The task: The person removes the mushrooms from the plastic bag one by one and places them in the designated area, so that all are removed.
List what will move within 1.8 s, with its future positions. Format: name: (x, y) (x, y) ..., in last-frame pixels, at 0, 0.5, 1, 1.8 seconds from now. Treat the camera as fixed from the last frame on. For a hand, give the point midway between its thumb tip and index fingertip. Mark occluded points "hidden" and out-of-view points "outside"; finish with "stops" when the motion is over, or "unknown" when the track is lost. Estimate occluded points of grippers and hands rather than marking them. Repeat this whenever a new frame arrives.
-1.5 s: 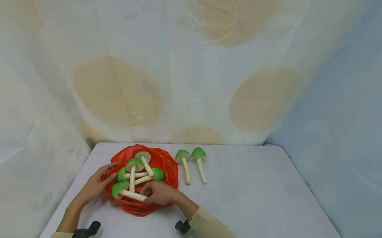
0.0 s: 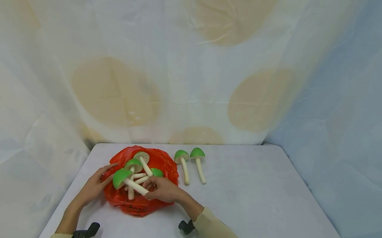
green-capped mushroom with white stem: (128, 182) (130, 178) (136, 172) hidden
right hand: (145, 192) (146, 190) (150, 184) unknown

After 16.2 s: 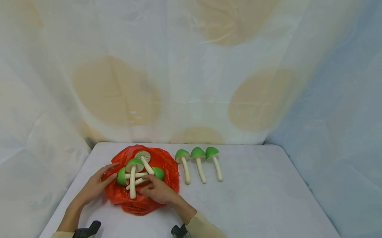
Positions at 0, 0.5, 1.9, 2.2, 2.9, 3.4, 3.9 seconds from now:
right hand: (141, 185) (138, 187) (135, 189) (134, 192) (136, 189) (137, 186) unknown

